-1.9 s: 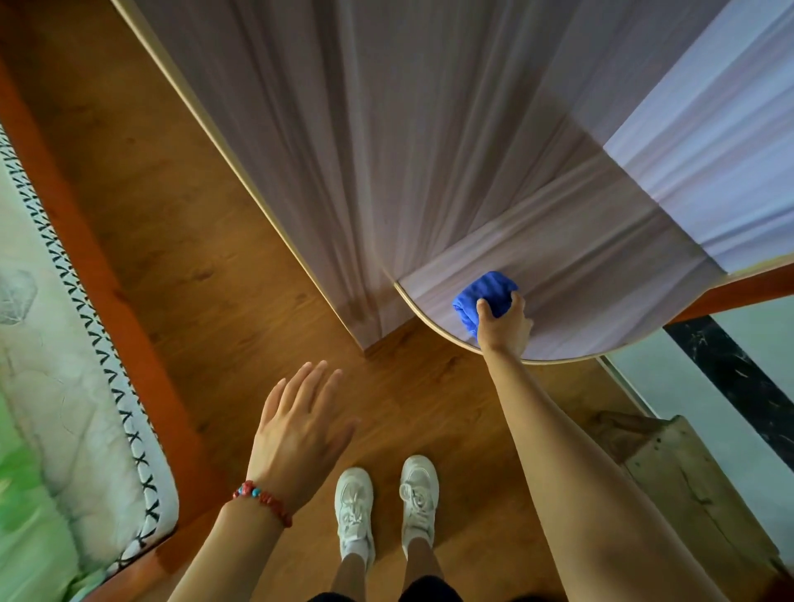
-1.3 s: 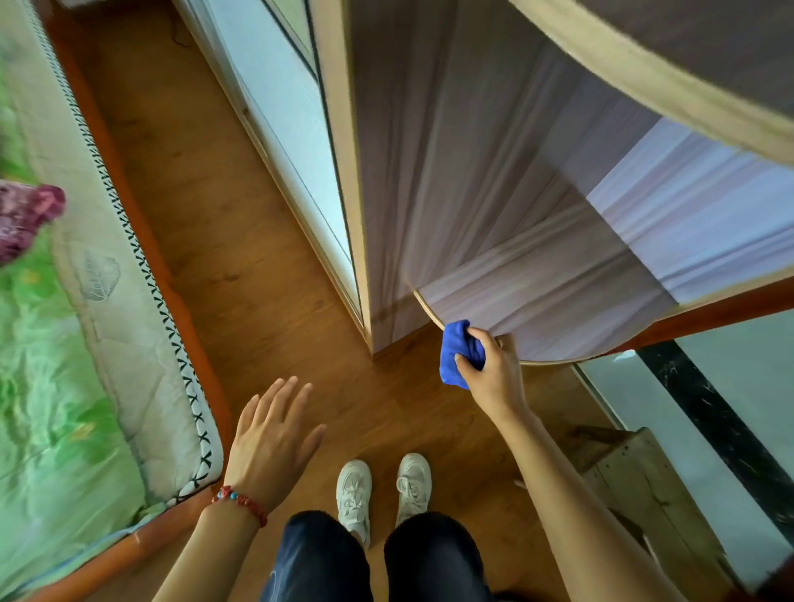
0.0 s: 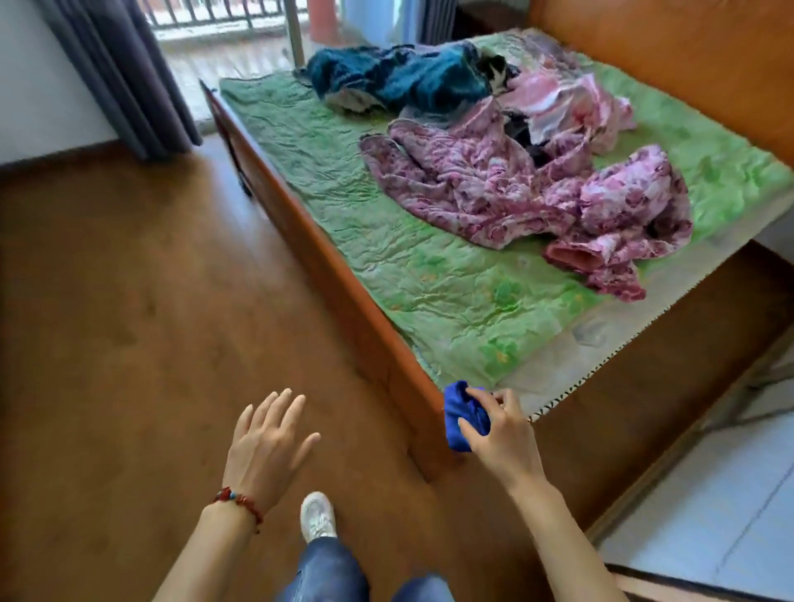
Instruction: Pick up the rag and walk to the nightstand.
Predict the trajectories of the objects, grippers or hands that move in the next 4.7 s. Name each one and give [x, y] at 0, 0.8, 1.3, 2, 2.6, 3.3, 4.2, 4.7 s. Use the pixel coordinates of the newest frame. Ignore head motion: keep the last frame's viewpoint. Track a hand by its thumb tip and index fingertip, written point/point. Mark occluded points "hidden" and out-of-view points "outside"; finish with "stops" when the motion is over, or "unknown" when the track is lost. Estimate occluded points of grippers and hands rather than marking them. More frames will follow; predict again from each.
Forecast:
blue rag: [464, 416] [234, 233] [186, 125] [111, 46] [118, 1] outside outside outside
left hand: [316, 416]/[295, 421] [114, 269]/[107, 296] [82, 140]/[79, 173] [12, 40]/[13, 71] outside/[38, 13] outside outside outside
right hand: [460, 420]/[465, 388] [229, 232]/[228, 212] [178, 121]/[178, 106] [105, 40]/[106, 28] outside outside outside outside

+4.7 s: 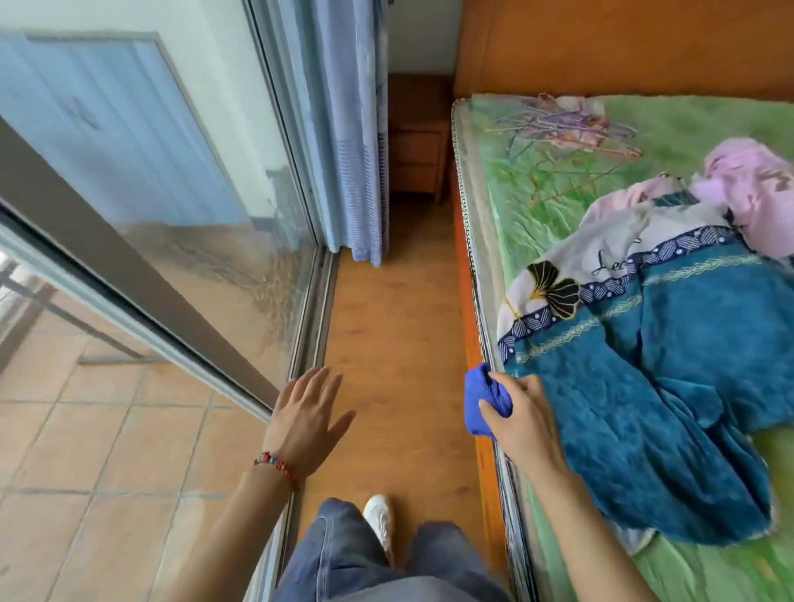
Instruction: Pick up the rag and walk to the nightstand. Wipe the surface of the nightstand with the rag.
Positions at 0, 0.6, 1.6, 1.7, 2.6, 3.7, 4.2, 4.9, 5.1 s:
blue rag: [485, 400] [489, 216] [470, 61] [472, 59] [449, 70] [436, 110] [437, 113] [437, 98] [437, 101]
left hand: [356, 395]/[333, 391] [397, 206]/[376, 219] [428, 44]/[417, 64] [430, 46]/[419, 62] [417, 67]/[407, 76] [414, 114]/[410, 112] [413, 115]/[410, 111] [415, 104]/[410, 103] [415, 104]/[411, 100]
right hand: [483, 398]/[490, 371] [488, 214]/[493, 198] [470, 60]/[476, 52] [471, 56]/[477, 50] [450, 68]/[454, 66] [433, 106]/[441, 110] [435, 111]/[442, 112] [438, 95]/[442, 97] [433, 100]/[441, 101]

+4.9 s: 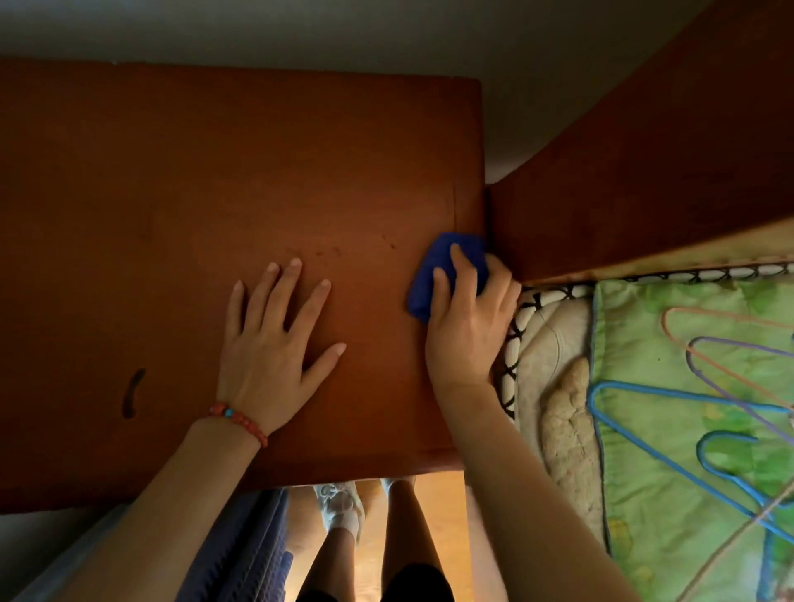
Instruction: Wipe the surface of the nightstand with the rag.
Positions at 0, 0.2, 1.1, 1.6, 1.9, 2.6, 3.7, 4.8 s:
blue rag: [445, 274] [444, 312] [432, 198] [448, 105] [403, 105] [387, 104] [406, 184] [426, 402]
left hand: [344, 335]/[321, 283] [342, 321]/[324, 264] [346, 306]/[327, 263] [342, 292]/[325, 244] [340, 290]/[324, 244] [289, 270]/[262, 230] [287, 338]/[274, 286] [316, 413]/[301, 356]
right hand: [449, 269]/[464, 256] [429, 323]/[462, 298] [403, 195]/[449, 171] [428, 79]/[472, 86] [390, 92]/[425, 77] [367, 99]/[405, 75] [381, 184]/[420, 148] [398, 409]/[441, 365]

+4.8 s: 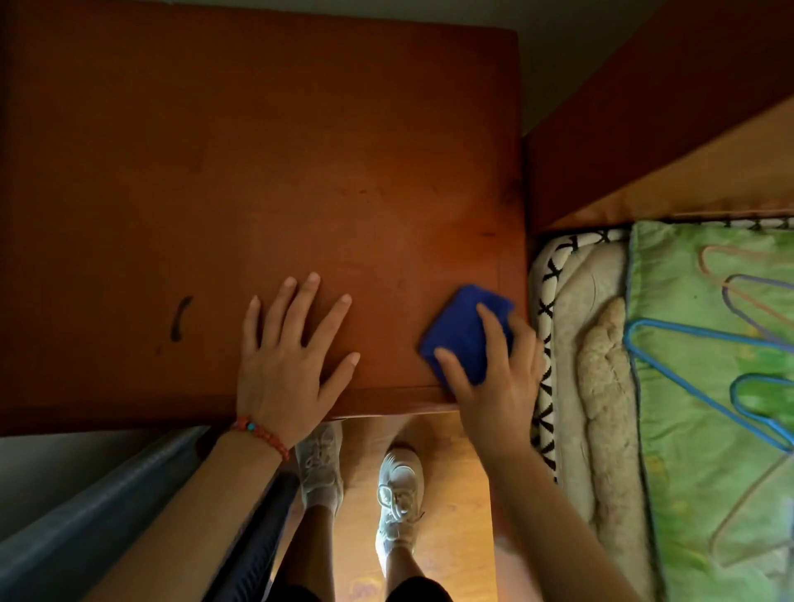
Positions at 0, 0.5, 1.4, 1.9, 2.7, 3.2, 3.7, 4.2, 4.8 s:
blue rag: [465, 335] [461, 361] [404, 294] [381, 288] [375, 90] [381, 58] [378, 40] [345, 59] [321, 122]
left hand: [356, 346]/[341, 292] [340, 352]/[320, 299] [315, 319]/[295, 267] [312, 312]/[295, 259] [294, 215]/[274, 171] [315, 179]/[294, 138] [313, 181]/[295, 139] [309, 184]/[290, 136] [271, 216]/[246, 172]
right hand: [439, 340]/[479, 301] [435, 366]/[477, 332] [371, 300]/[417, 263] [352, 292]/[397, 258] [349, 86]/[394, 66] [352, 57]/[394, 24] [354, 28]/[394, 3] [321, 68]/[351, 33] [292, 135]/[323, 95]

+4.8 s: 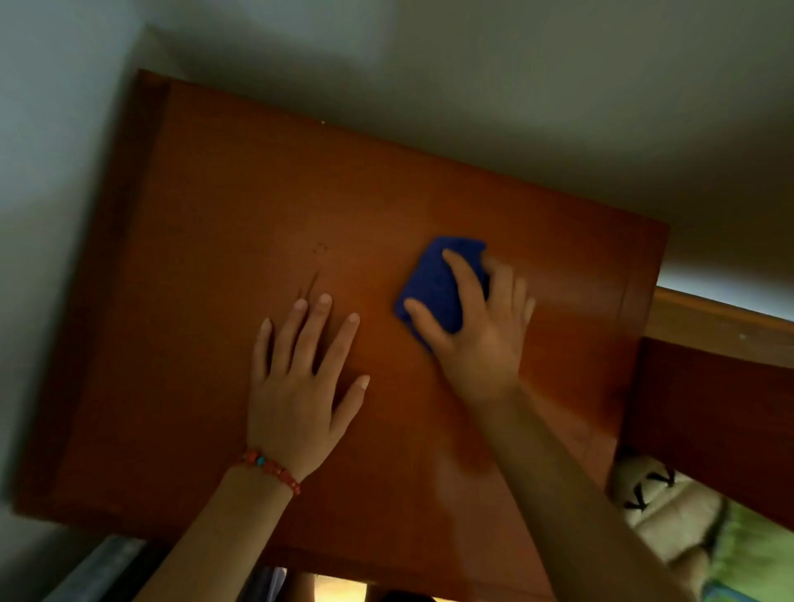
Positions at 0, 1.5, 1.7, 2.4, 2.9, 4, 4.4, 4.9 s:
blue rag: [442, 284] [398, 461] [399, 513] [344, 531] [352, 498] [398, 237] [404, 245] [371, 174]
left hand: [364, 365]/[349, 309] [297, 527]/[289, 466] [296, 526]/[288, 467] [254, 539]/[246, 477] [269, 459]/[262, 400] [287, 377]/[275, 320] [316, 323]/[303, 272] [316, 314]/[305, 261]
right hand: [410, 295]/[449, 251] [362, 468]/[414, 425] [366, 524]/[417, 475] [307, 546]/[360, 492] [314, 509]/[369, 459] [360, 240]/[411, 201] [372, 246]/[417, 206] [337, 177]/[381, 140]

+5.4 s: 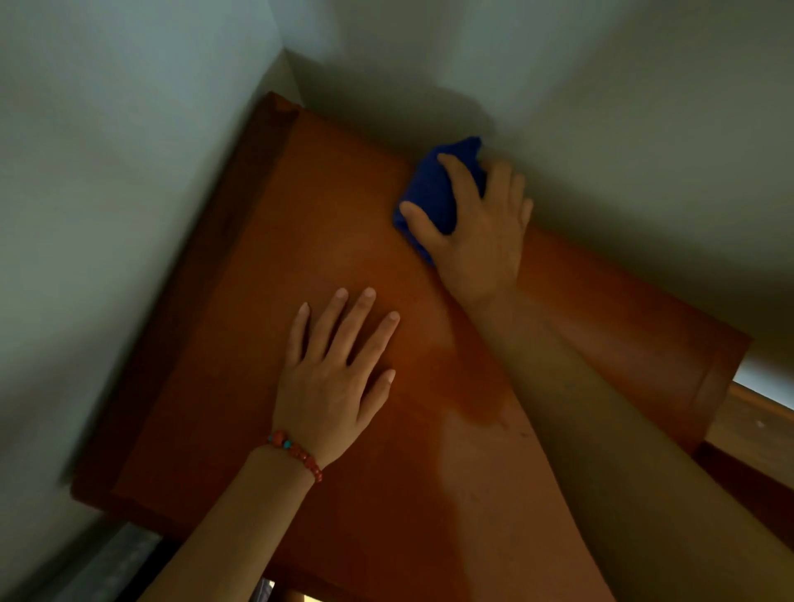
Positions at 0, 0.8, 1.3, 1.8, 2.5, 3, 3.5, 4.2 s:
blue rag: [439, 194] [429, 338] [419, 360] [386, 447] [359, 423] [328, 491] [281, 534] [312, 486]
left hand: [390, 360]/[389, 307] [325, 387]/[308, 331] [322, 402]/[307, 345] [299, 458]/[289, 399] [250, 519]/[245, 459] [243, 526]/[242, 463] [200, 532]/[197, 474] [242, 492]/[236, 433]
right hand: [409, 201]/[451, 163] [394, 351]/[436, 301] [385, 367]/[429, 317] [353, 457]/[399, 405] [323, 434]/[377, 387] [290, 504]/[348, 457] [244, 555]/[298, 498] [273, 494]/[328, 437]

